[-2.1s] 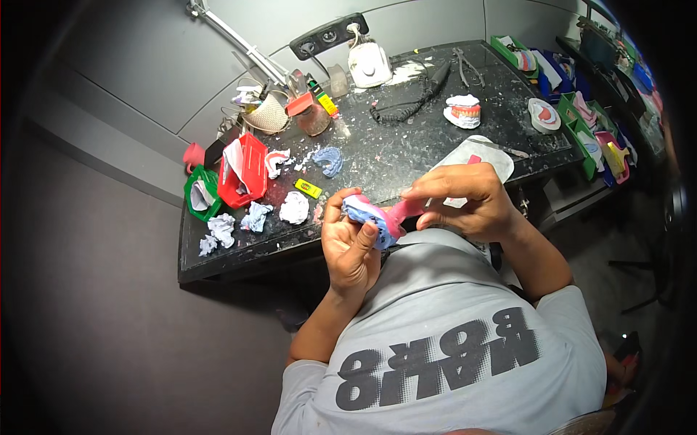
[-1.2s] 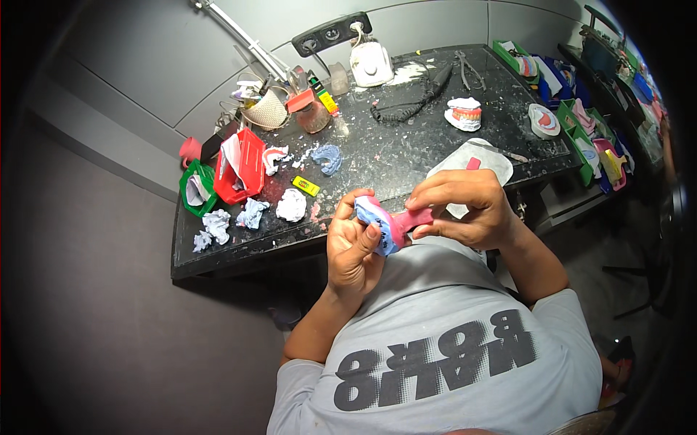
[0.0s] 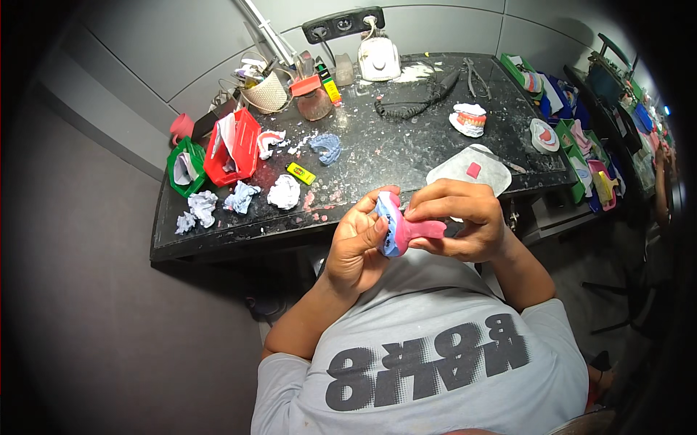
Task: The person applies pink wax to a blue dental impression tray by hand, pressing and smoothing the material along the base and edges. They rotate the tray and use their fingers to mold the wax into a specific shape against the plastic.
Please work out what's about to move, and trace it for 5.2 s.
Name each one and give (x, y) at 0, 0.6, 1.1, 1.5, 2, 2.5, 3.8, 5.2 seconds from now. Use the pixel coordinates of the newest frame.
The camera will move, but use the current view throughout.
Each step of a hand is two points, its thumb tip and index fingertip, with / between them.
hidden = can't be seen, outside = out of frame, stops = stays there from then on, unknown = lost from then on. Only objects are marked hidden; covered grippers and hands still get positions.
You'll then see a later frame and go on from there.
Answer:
blue dental mold with pink wax handle: (401, 226) (401, 235) (406, 247) (406, 237) (398, 255) (396, 251) (404, 271) (403, 276)
left hand: (383, 220)/(395, 189) (376, 220)/(407, 200) (385, 217)/(424, 213) (405, 261)/(409, 215) (400, 271)/(399, 232) (397, 268)/(397, 234) (403, 280)/(414, 263) (402, 277)/(410, 262)
right hand: (417, 243)/(413, 216) (425, 239)/(411, 188) (425, 244)/(412, 228) (424, 236)/(418, 216) (413, 258)/(411, 234) (411, 260)/(409, 237) (419, 282)/(408, 267) (430, 275)/(415, 265)

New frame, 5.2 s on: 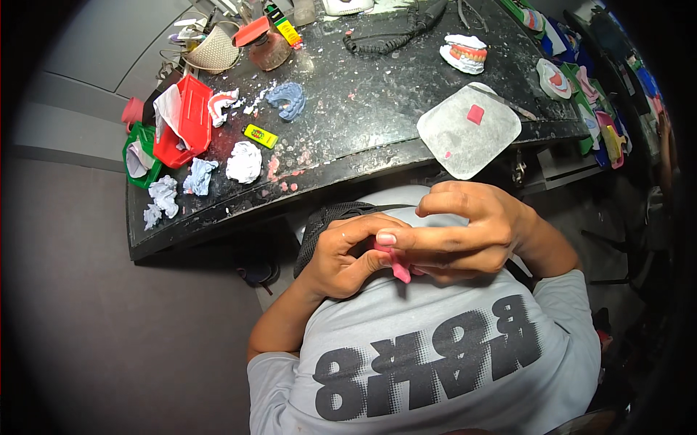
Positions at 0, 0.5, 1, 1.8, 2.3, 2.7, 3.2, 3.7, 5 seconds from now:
blue dental mold with pink wax handle: (396, 257) (396, 257) (398, 262) (388, 232) (377, 223) (377, 223) (380, 225) (387, 241) (383, 228)
left hand: (396, 256)/(404, 235) (393, 259)/(401, 235) (394, 263)/(404, 235) (382, 249)/(389, 214) (376, 242)/(350, 220) (380, 239)/(358, 226) (383, 245)/(367, 228) (388, 255)/(370, 234) (375, 246)/(365, 227)
right hand: (429, 254)/(411, 247) (436, 259)/(414, 247) (431, 263)/(411, 256) (433, 246)/(419, 225) (437, 261)/(401, 230) (429, 251)/(392, 221) (430, 245)/(390, 215) (436, 258)/(398, 237) (434, 251)/(409, 229)

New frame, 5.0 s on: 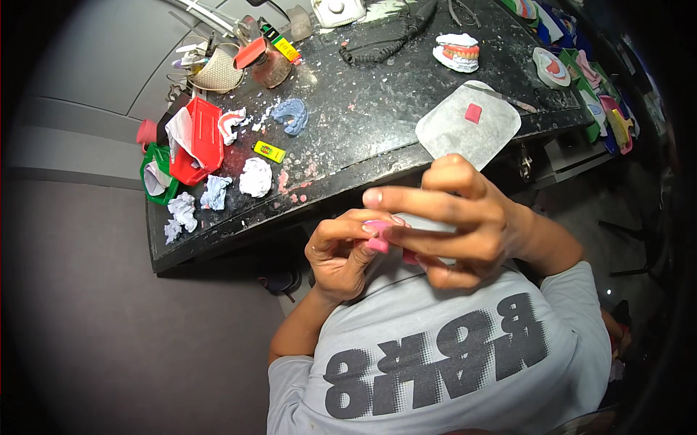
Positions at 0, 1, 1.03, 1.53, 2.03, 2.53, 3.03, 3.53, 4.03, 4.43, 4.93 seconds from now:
blue dental mold with pink wax handle: (383, 233) (385, 208) (385, 207) (390, 210) (391, 220) (398, 243) (401, 246) stops
left hand: (378, 251)/(368, 233) (364, 208)/(366, 189) (366, 208)/(367, 188) (387, 214)/(381, 197) (384, 228)/(386, 210) (396, 242)/(408, 227) (403, 247)/(410, 236) (405, 252)/(416, 237) (403, 254)/(410, 239) stops
right hand: (434, 253)/(406, 233) (414, 207)/(402, 188) (408, 201)/(401, 185) (397, 189)/(392, 196) (396, 199)/(382, 187) (422, 247)/(405, 226) (418, 250)/(405, 232) (421, 258)/(407, 240) (426, 254)/(411, 226) stops

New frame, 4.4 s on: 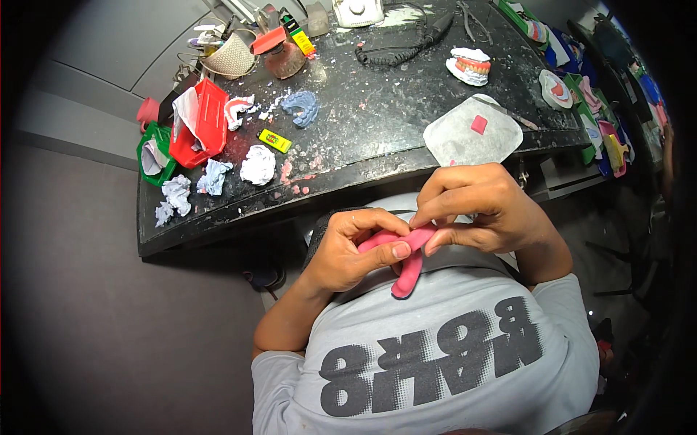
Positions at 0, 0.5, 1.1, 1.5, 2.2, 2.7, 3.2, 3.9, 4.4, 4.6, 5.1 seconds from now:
blue dental mold with pink wax handle: (407, 243) (408, 241) (406, 237) (406, 236) (402, 227) (397, 216) stops
left hand: (405, 252)/(411, 239) (404, 252)/(411, 238) (402, 248)/(410, 228) (402, 247)/(408, 228) (400, 237)/(405, 220) (396, 228)/(398, 209) (396, 225)/(395, 208) unknown
right hand: (432, 250)/(422, 224) (432, 247)/(420, 222) (428, 235)/(416, 209) (427, 233)/(414, 209) (424, 209)/(416, 197) (416, 208)/(408, 188) (413, 207)/(404, 193) (403, 208)/(399, 191) (405, 209)/(397, 195) (404, 214)/(394, 193) (402, 225)/(381, 182)

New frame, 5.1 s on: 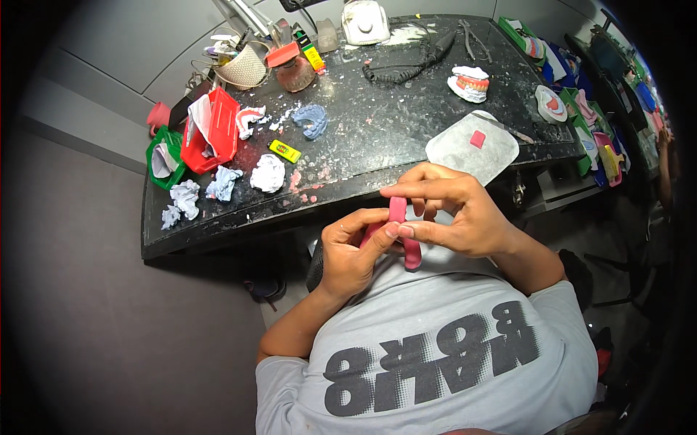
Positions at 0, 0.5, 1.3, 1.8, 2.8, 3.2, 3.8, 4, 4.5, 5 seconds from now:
blue dental mold with pink wax handle: (397, 226) (397, 226) (403, 240) (405, 242) (395, 227) (377, 208) (388, 216) (388, 219) (388, 221) (382, 222)
left hand: (392, 227)/(398, 215) (393, 228)/(400, 217) (396, 240)/(406, 233) (398, 240)/(407, 235) (391, 235)/(398, 203) (380, 217)/(370, 181) (381, 220)/(381, 193) (376, 221)/(377, 191) (374, 223)/(385, 194) (384, 228)/(381, 202)
right hand: (405, 231)/(386, 191) (410, 204)/(391, 194) (415, 237)/(404, 220) (417, 250)/(405, 226) (422, 244)/(396, 171) (401, 226)/(388, 191) (411, 209)/(397, 185) (414, 210)/(404, 187) (413, 211)/(404, 188) (412, 245)/(401, 210)

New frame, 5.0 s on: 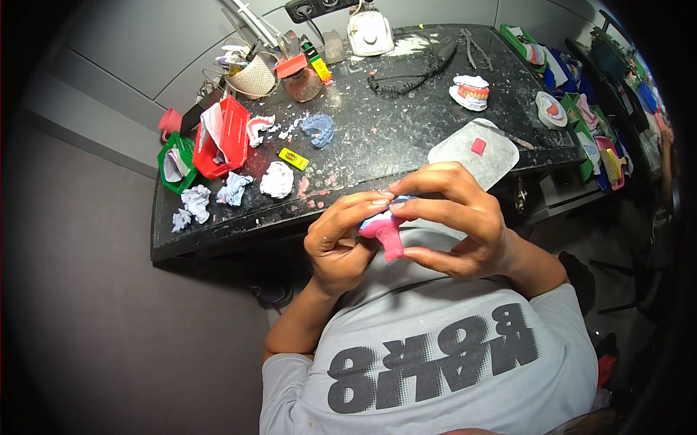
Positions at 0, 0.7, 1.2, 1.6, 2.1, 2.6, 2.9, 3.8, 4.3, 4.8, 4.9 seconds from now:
blue dental mold with pink wax handle: (384, 225) (397, 229) (400, 230) (402, 231) (402, 233) (402, 232) (401, 231) (402, 232) (388, 227) (350, 201) (349, 202)
left hand: (388, 232)/(384, 206) (400, 239)/(396, 210) (402, 243)/(398, 210) (400, 244)/(395, 213) (403, 245)/(398, 213) (397, 239)/(397, 212) (392, 238)/(393, 209) (403, 244)/(397, 209) (386, 233)/(380, 207) (338, 212)/(338, 190) (339, 214)/(337, 193)
right hand: (413, 247)/(401, 213) (409, 264)/(402, 250) (407, 270)/(402, 251) (408, 273)/(402, 254) (408, 283)/(405, 259) (405, 285)/(398, 256) (406, 262)/(399, 247) (408, 269)/(395, 237) (417, 258)/(405, 191) (379, 236)/(386, 191) (377, 232)/(383, 195)

